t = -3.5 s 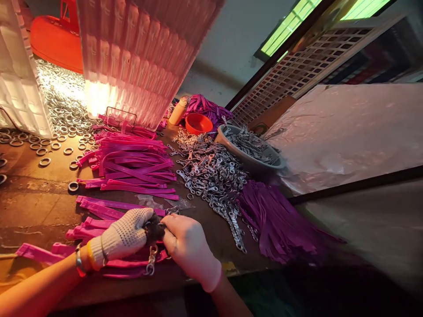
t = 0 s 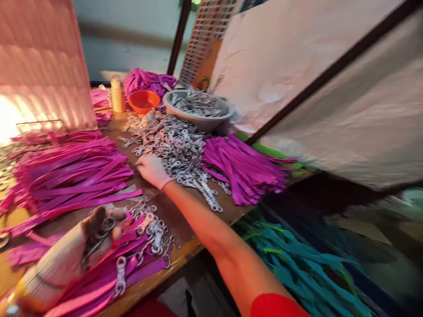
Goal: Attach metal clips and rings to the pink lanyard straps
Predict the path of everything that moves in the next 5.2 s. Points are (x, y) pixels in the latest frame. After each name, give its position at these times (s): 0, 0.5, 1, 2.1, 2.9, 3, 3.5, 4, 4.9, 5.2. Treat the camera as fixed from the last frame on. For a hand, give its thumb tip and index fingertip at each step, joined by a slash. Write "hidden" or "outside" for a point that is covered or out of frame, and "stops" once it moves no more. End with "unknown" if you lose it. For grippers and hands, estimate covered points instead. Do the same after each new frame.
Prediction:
handful of metal rings: hidden (102, 261) (104, 268) hidden hidden hidden hidden hidden (91, 248) (98, 250)
pink lanyard strap: hidden hidden hidden hidden (96, 229) (97, 229) (101, 242) (108, 230) hidden hidden
metal clip: hidden (122, 221) (127, 215) (154, 197) (115, 223) (114, 224) (115, 221) hidden hidden hidden
metal clip: hidden hidden hidden hidden hidden hidden hidden hidden (169, 172) (136, 192)
metal ring: hidden hidden (118, 225) (149, 195) hidden hidden hidden hidden hidden hidden
right hand: (141, 166)/(140, 167) (125, 227)/(118, 214) (124, 214)/(122, 201) (151, 195)/(147, 192) (124, 228)/(119, 227) (123, 227)/(117, 227) (118, 222)/(114, 220) (121, 241)/(126, 233) (168, 172)/(171, 167) (145, 192)/(139, 190)

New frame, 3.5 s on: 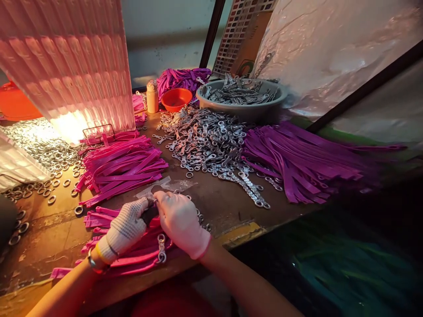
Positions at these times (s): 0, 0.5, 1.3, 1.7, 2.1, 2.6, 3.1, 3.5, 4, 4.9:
handful of metal rings: hidden hidden (141, 216) (147, 217) (145, 220) (142, 223) (140, 225) hidden hidden hidden
pink lanyard strap: hidden hidden hidden hidden hidden hidden hidden hidden (122, 181) (126, 194)
metal clip: hidden hidden (204, 164) (174, 179) (155, 204) (163, 218) (160, 208) (172, 184) (173, 189) (161, 206)
metal ring: hidden hidden hidden hidden hidden hidden (155, 208) (167, 181) (171, 188) (163, 204)
left hand: (151, 214)/(157, 214) (154, 217)/(158, 221) (157, 196)/(164, 196) (157, 195)/(167, 193) unknown
right hand: (160, 202)/(156, 200) (162, 218)/(165, 213) (203, 164)/(205, 159) (181, 179)/(175, 177) (164, 207)/(152, 198) (162, 220)/(166, 227) (158, 212)/(164, 220) (168, 185)/(165, 194) (173, 189)/(166, 184) (165, 213)/(162, 214)

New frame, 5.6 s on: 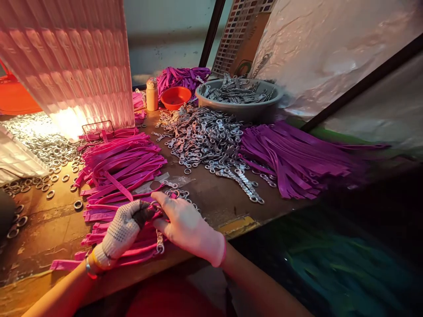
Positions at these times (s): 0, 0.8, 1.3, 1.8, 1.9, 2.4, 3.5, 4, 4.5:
handful of metal rings: hidden hidden (134, 210) (141, 219) (142, 221) hidden hidden hidden hidden
pink lanyard strap: (122, 188) (130, 208) hidden hidden hidden hidden hidden hidden hidden
metal clip: (159, 210) (170, 213) hidden hidden hidden hidden hidden hidden hidden
metal clip: hidden hidden hidden (203, 151) (194, 159) (161, 199) (158, 213) (169, 211) (178, 197)
metal ring: hidden hidden hidden hidden hidden hidden (154, 214) (165, 208) (175, 197)
left hand: (153, 211)/(152, 217) (103, 215)/(110, 200) (140, 196)/(148, 188) (149, 196)/(150, 203) (153, 196)/(152, 209) (154, 204)/(157, 210) (158, 217)/(153, 223) (151, 180)/(153, 184) unknown
right hand: (156, 214)/(152, 199) (164, 217)/(176, 211) (193, 152)/(190, 153) (203, 147)/(197, 147) (197, 161)/(190, 157) (160, 205)/(156, 192) (161, 213)/(158, 218) (164, 213)/(159, 208) (179, 201)/(172, 191)

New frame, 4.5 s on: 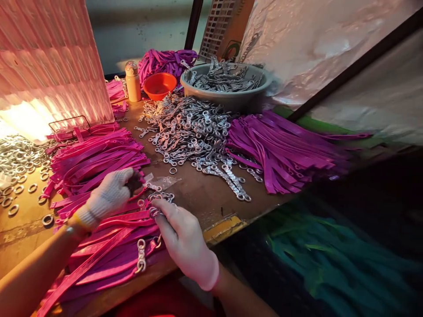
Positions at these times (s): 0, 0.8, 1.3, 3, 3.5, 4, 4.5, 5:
handful of metal rings: hidden hidden hidden (102, 240) (92, 240) (82, 239) (91, 245) hidden
metal clip: (156, 211) (135, 236) (148, 240) hidden hidden hidden hidden hidden
metal clip: hidden hidden hidden hidden hidden hidden (165, 155) (159, 166)
metal ring: (153, 211) (135, 236) (146, 241) hidden hidden hidden hidden hidden
right hand: (157, 217)/(150, 204) (146, 239)/(137, 232) (150, 245)/(143, 235) unknown

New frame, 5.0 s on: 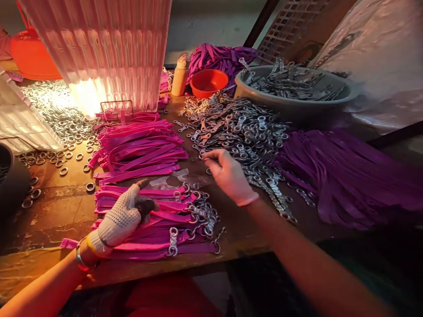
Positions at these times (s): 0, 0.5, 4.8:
metal clip: (203, 158) (172, 195) hidden
left hand: (153, 202)/(151, 183) (176, 201)/(178, 196) (132, 181)/(143, 188)
right hand: (205, 162)/(202, 159) (178, 198)/(169, 184) (221, 168)/(219, 164)

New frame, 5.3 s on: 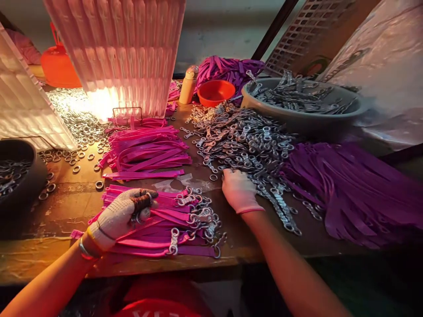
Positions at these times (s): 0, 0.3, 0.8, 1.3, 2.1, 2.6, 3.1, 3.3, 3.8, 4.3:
handful of metal rings: (137, 217) (137, 224) (147, 231) (146, 233) (147, 208) hidden hidden hidden hidden hidden
pink lanyard strap: hidden hidden (144, 172) (144, 172) (133, 225) (142, 225) (132, 173) (134, 174) (134, 174) (150, 208)
metal clip: (223, 175) (222, 171) (165, 216) (168, 215) (172, 187) (167, 191) (163, 201) (163, 200) (164, 198) (169, 212)
metal ring: hidden hidden hidden (164, 213) (168, 187) (164, 194) (160, 201) (160, 200) (162, 198) hidden
left hand: (154, 198)/(155, 196) (159, 202)/(153, 211) (167, 207)/(158, 223) (164, 203)/(155, 216) (165, 183)/(158, 193) (161, 202)/(162, 208) (160, 203)/(157, 211) (158, 210)/(157, 215) (162, 202)/(160, 210) (135, 207)/(147, 206)
right hand: (226, 177)/(226, 177) (225, 171)/(221, 169) (173, 215)/(167, 212) (168, 218)/(167, 217) (177, 191)/(170, 189) (174, 199)/(169, 196) (162, 207)/(165, 198) (164, 214)/(166, 214) (166, 204)/(165, 194) (166, 221)/(176, 216)

